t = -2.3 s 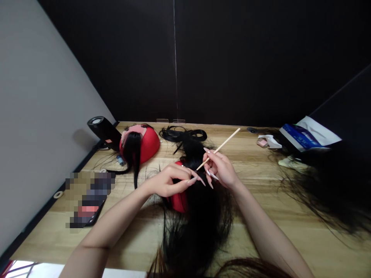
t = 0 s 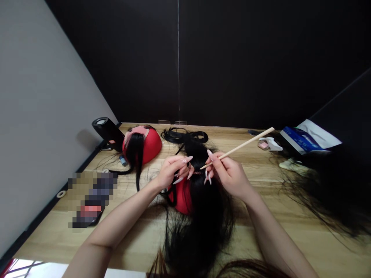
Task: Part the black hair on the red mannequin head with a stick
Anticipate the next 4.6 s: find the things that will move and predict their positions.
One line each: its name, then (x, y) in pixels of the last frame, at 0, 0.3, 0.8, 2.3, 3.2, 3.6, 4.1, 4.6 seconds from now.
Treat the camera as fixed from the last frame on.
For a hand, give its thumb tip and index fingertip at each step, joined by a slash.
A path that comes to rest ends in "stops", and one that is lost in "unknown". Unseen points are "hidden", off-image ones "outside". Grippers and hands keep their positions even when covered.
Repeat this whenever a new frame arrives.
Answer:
long wooden stick: (237, 148) (234, 152) (232, 152) (237, 143) (240, 144) (255, 143) (305, 147) (333, 149)
loose lock of black hair: (171, 193) (171, 193) (171, 193) (172, 195) (172, 194) (171, 185) (156, 172) (153, 173)
left hand: (189, 159)/(179, 174) (188, 160)/(179, 174) (188, 160)/(179, 174) (193, 163)/(182, 180) (192, 162)/(181, 179) (184, 150)/(177, 167) (158, 131)/(155, 150) (156, 132)/(153, 151)
right hand: (212, 157)/(207, 164) (208, 159)/(203, 167) (208, 159)/(203, 167) (212, 155)/(209, 162) (214, 156)/(210, 162) (221, 154)/(216, 161) (274, 146)/(256, 157) (319, 134)/(304, 137)

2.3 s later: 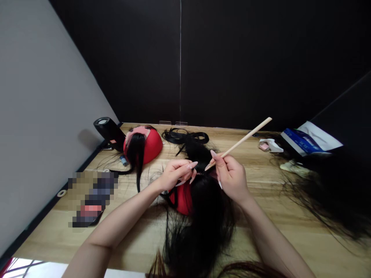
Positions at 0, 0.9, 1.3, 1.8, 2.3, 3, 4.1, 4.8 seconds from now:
long wooden stick: (238, 144) (242, 145) (257, 144) (307, 148) (335, 151) (222, 190) (240, 189) (248, 191)
loose lock of black hair: (173, 195) (173, 195) (172, 186) (157, 172) (154, 173) stops
left hand: (195, 164)/(183, 180) (193, 163)/(182, 179) (186, 150)/(179, 168) (160, 132)/(156, 150) (158, 133)/(155, 151) (163, 136)/(158, 154) (167, 138)/(163, 157) (165, 138)/(161, 157)
right hand: (214, 156)/(210, 162) (215, 156)/(211, 163) (223, 155)/(217, 162) (276, 147)/(258, 158) (321, 135)/(305, 138) (205, 171)/(206, 177) (218, 167)/(219, 165) (224, 166)/(227, 174)

